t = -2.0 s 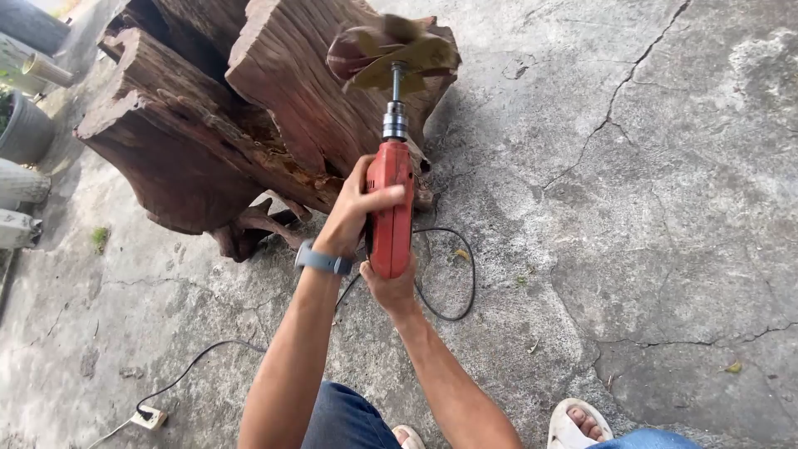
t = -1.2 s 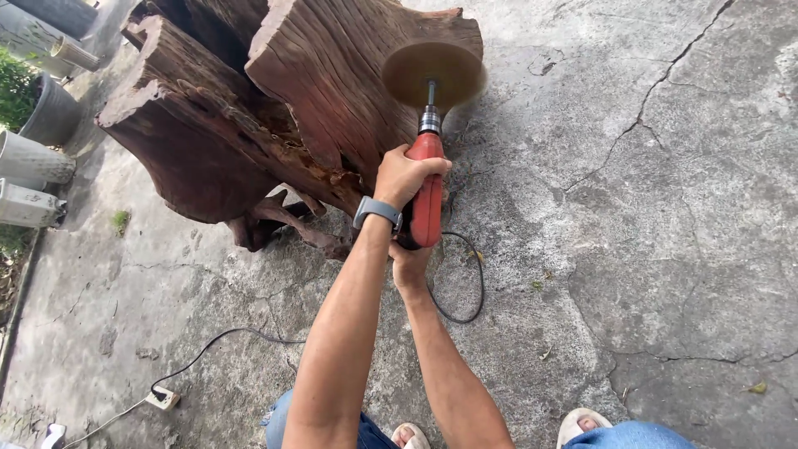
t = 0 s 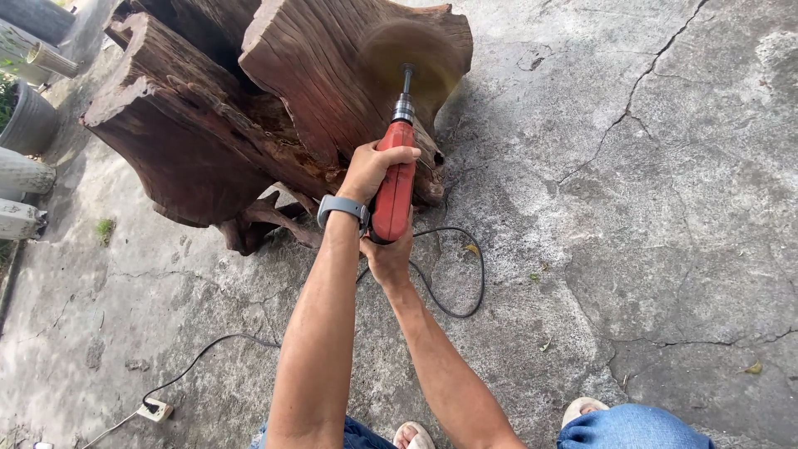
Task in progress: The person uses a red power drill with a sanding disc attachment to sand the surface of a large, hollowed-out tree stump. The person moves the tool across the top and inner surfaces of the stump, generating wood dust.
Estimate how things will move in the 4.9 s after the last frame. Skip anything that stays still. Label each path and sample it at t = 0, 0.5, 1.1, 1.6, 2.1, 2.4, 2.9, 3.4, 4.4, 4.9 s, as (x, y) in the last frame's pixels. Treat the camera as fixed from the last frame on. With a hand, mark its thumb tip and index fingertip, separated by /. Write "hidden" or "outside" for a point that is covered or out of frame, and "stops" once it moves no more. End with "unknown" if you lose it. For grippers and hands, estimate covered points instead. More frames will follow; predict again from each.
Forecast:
red power drill with sanding disc: (398, 150) (421, 172) (424, 180) (423, 170) (408, 174) (394, 165) (410, 175) (393, 171) (397, 172) (417, 174)
left hand: (420, 157)/(406, 153) (450, 183)/(430, 176) (449, 191)/(425, 183) (460, 181)/(436, 179) (434, 183)/(417, 182) (413, 171)/(402, 171) (430, 182)/(418, 180) (412, 177)/(409, 179) (415, 177)/(410, 182) (434, 178)/(425, 183)
right hand: (366, 238)/(381, 212) (379, 245)/(386, 227) (383, 256)/(392, 231) (385, 250)/(392, 227) (368, 260)/(380, 228) (353, 252)/(374, 223) (370, 255)/(386, 219) (353, 248)/(381, 212) (351, 248)/(384, 211) (372, 245)/(399, 214)

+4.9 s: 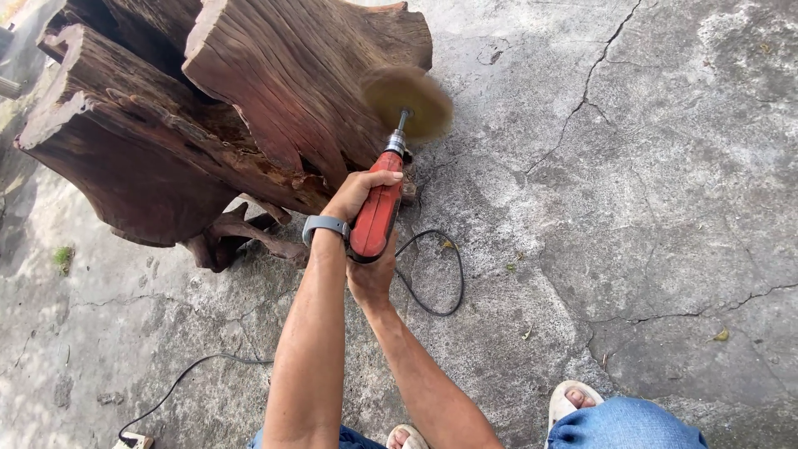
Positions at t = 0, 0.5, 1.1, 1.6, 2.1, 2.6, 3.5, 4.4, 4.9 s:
red power drill with sanding disc: (385, 177) (362, 164) (317, 134) (319, 127) (318, 121) (288, 112) (353, 104) (359, 115) (364, 113)
left hand: (402, 180)/(395, 185) (381, 163)/(377, 171) (336, 130)/(332, 141) (337, 126)/(338, 132) (334, 119)/(336, 126) (301, 108)/(304, 117) (372, 97)/(366, 105) (376, 112)/(371, 119) (384, 109)/(381, 121)
right hand: (345, 253)/(370, 218) (324, 245)/(352, 204) (298, 237)/(323, 177) (306, 232)/(331, 171) (303, 225)/(329, 163) (282, 223)/(308, 152) (341, 205)/(361, 150) (345, 210)/(370, 155) (345, 208)/(368, 159)

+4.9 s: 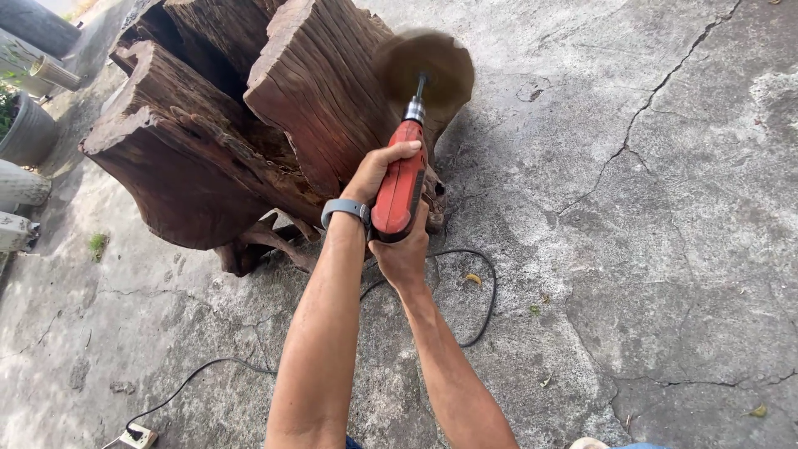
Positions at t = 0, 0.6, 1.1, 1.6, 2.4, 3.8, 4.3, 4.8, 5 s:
red power drill with sanding disc: (405, 148) (379, 106) (422, 168) (423, 163) (423, 165) (413, 182) (432, 200) (436, 206) (430, 209)
left hand: (427, 148)/(420, 157) (401, 98)/(390, 110) (443, 167)/(434, 171) (447, 164)/(436, 171) (448, 164)/(437, 175) (434, 181)/(423, 188) (449, 199)/(439, 201) (452, 208)/(444, 209) (448, 210)/(439, 211)
right hand: (376, 238)/(404, 192) (358, 212)/(385, 153) (390, 251)/(414, 210) (394, 248)/(411, 206) (391, 247)/(415, 204) (388, 271)/(412, 222) (404, 286)/(423, 243) (404, 292)/(424, 253) (400, 294)/(419, 256)

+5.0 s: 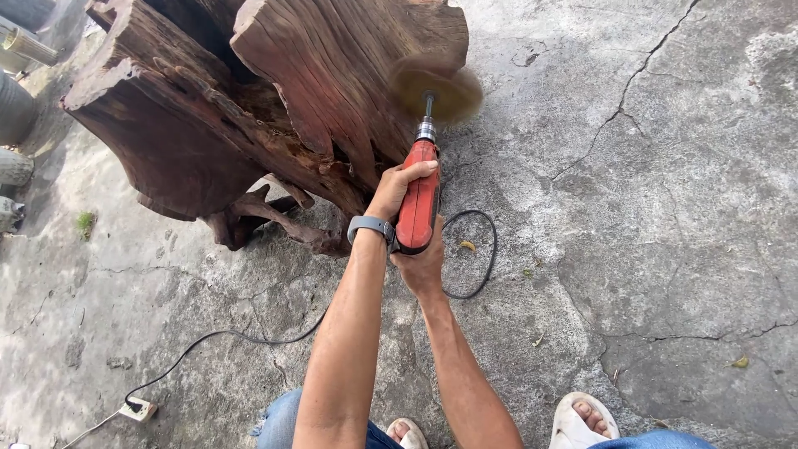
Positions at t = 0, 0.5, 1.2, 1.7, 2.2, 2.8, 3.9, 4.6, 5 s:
red power drill with sanding disc: (421, 167) (416, 182) (399, 185) (396, 193) (397, 198) (394, 208) (477, 231) (465, 200) (497, 178)
left hand: (440, 167)/(431, 171) (434, 183)/(427, 183) (414, 184)/(410, 183) (410, 194)/(410, 188) (413, 203)/(411, 196) (408, 217)/(408, 211) (457, 198)/(460, 212) (431, 183)/(437, 199) (464, 148)/(466, 171)
right hand: (392, 253)/(411, 215) (381, 265)/(403, 227) (368, 269)/(392, 231) (363, 268)/(390, 227) (360, 272)/(385, 236) (353, 273)/(382, 243) (511, 275)/(501, 238) (511, 200)/(492, 192) (534, 185)/(523, 180)

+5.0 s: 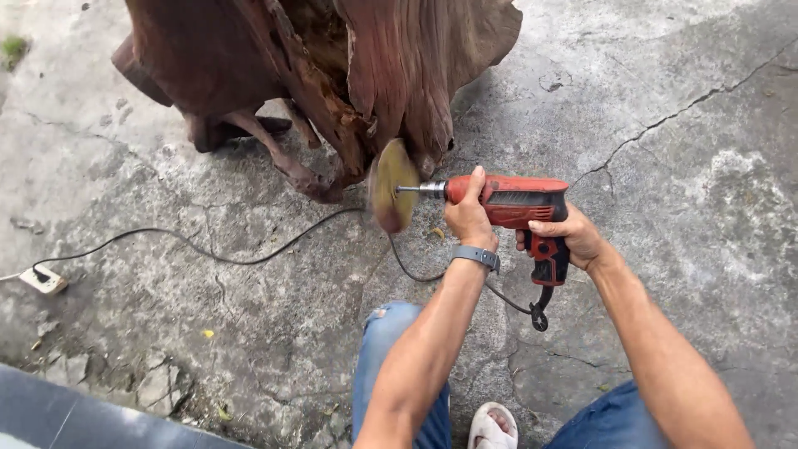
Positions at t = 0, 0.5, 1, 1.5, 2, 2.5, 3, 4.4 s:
red power drill with sanding disc: (499, 201) (514, 178) (530, 154) (514, 150) (515, 152) (518, 152) (524, 152) (528, 146)
left hand: (484, 164)/(473, 182) (504, 144)/(489, 160) (512, 125)/(496, 144) (506, 115)/(481, 146) (507, 121)/(481, 149) (507, 125)/(485, 151) (512, 124)/(489, 151) (510, 118)/(491, 142)
right hand: (526, 221)/(518, 211) (544, 194)/(528, 191) (559, 167)/(544, 170) (544, 152)/(525, 163) (541, 154)/(524, 167) (543, 153)/(527, 165) (547, 154)/(532, 166) (553, 147)/(535, 157)

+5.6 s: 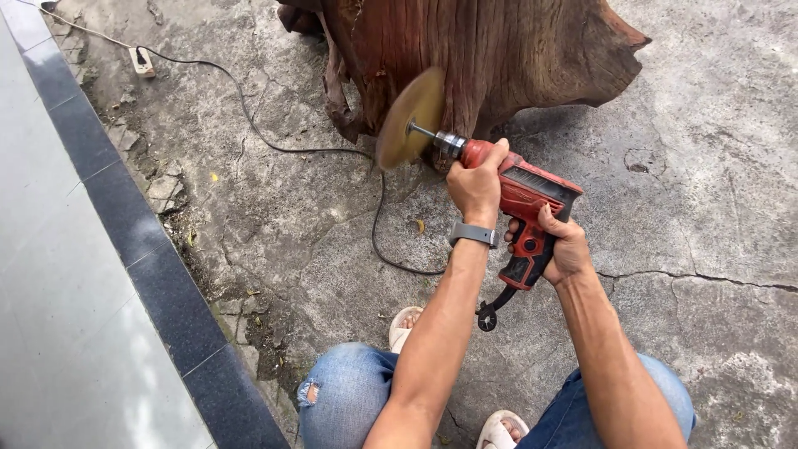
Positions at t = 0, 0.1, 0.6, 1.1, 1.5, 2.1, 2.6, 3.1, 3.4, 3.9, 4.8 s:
red power drill with sanding disc: (516, 183) (513, 180) (512, 167) (502, 157) (525, 158) (529, 145) (526, 142) (526, 130) (540, 126) (544, 120) (545, 120)
left hand: (508, 143)/(483, 158) (504, 140)/(479, 153) (506, 128)/(478, 140) (494, 119)/(469, 130) (515, 121)/(487, 136) (525, 101)/(494, 115) (519, 103)/(488, 116) (519, 85)/(486, 101) (540, 79)/(502, 95) (538, 75)/(501, 92) (535, 71)/(502, 88)
right hand: (539, 204)/(520, 203) (537, 201)/(518, 200) (540, 187)/(518, 181) (530, 180)/(509, 174) (555, 181)/(532, 175) (555, 170)/(534, 165) (553, 167)/(533, 160) (552, 154)/(532, 147) (570, 152)/(549, 144) stops

